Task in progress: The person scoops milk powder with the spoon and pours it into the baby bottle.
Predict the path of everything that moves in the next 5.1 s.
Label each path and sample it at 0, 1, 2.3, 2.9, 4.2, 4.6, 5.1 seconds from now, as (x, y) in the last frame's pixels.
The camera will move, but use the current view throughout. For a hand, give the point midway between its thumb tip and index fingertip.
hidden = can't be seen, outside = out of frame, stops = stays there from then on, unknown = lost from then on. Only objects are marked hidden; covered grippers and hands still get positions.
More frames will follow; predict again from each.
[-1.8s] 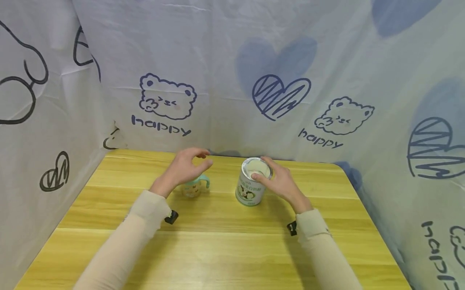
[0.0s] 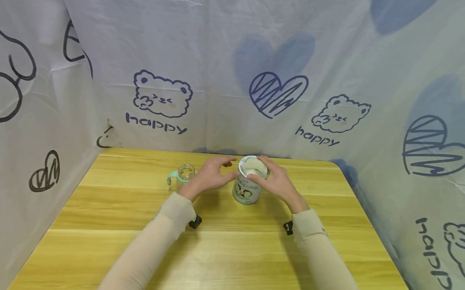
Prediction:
white plastic measuring spoon: hidden hidden (251, 170) (256, 166) (257, 167) (258, 165) (262, 161)
left hand: (237, 164) (246, 167) (246, 166) (247, 166) (247, 166) (244, 164) (232, 156)
right hand: (250, 164) (246, 161) (252, 163) (258, 158) (262, 163) (265, 158) (268, 155)

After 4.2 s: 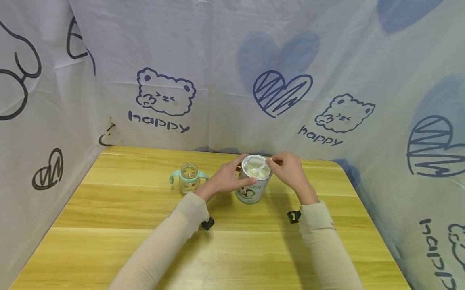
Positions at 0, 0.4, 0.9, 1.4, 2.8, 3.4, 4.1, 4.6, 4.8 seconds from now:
white plastic measuring spoon: (260, 166) (261, 164) (265, 161) (259, 157) (225, 156) (208, 158) (202, 160) stops
left hand: (250, 165) (246, 163) (235, 155) (217, 151) (192, 164) (191, 170) stops
right hand: (264, 162) (268, 157) (271, 154) (268, 151) (235, 149) (219, 152) (212, 154) (209, 155) (208, 155)

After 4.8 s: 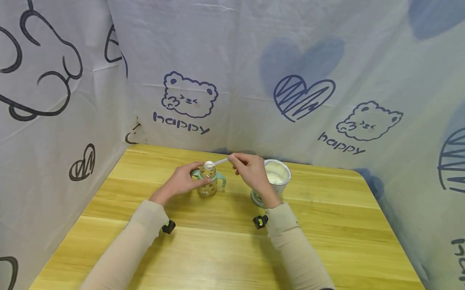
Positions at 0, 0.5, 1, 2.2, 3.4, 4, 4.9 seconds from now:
white plastic measuring spoon: (218, 162) (217, 165) (216, 167) (217, 168) (217, 168) (218, 164) (232, 160)
right hand: (227, 157) (225, 161) (223, 165) (224, 169) (225, 167) (227, 161) (243, 154)

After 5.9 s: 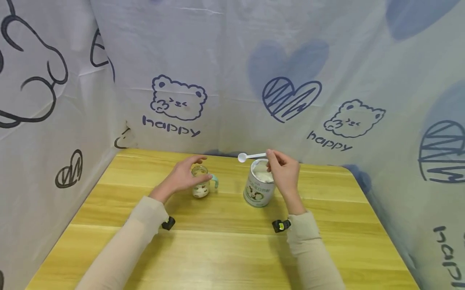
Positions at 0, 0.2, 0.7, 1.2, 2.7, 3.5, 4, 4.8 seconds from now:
white plastic measuring spoon: (252, 156) (257, 157) (271, 159) (274, 166) (271, 173) (272, 172) (268, 172) (266, 174)
left hand: (209, 165) (213, 163) (226, 160) (239, 162) (257, 169) stops
right hand: (264, 151) (268, 152) (281, 155) (284, 161) (277, 169) (276, 167) (269, 167) (266, 172)

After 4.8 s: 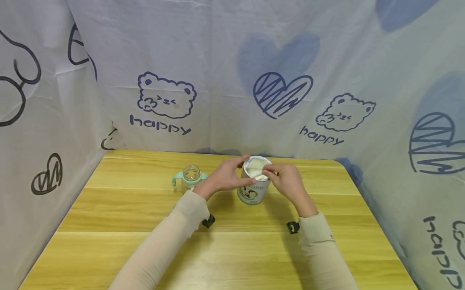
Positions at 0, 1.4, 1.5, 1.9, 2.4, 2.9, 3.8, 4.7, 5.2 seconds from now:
white plastic measuring spoon: (259, 172) (262, 172) (262, 172) (264, 168) (264, 169) (266, 168) (266, 159) (239, 159) (229, 159)
left hand: (250, 166) (250, 167) (250, 167) (250, 167) (250, 167) (250, 167) (237, 160) (206, 159) (198, 164)
right hand: (259, 170) (263, 165) (265, 164) (271, 161) (274, 161) (276, 161) (277, 154) (251, 150) (240, 151)

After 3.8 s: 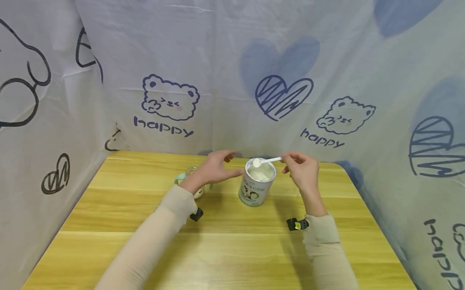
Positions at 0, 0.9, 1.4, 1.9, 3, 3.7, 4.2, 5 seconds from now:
white plastic measuring spoon: (267, 160) (241, 159) (231, 159) (219, 161) (207, 163) (203, 164) stops
left hand: (239, 161) (208, 160) (200, 165) (197, 170) (194, 174) stops
right hand: (278, 155) (253, 152) (242, 152) (231, 152) (217, 153) (212, 153) (213, 156) (212, 161)

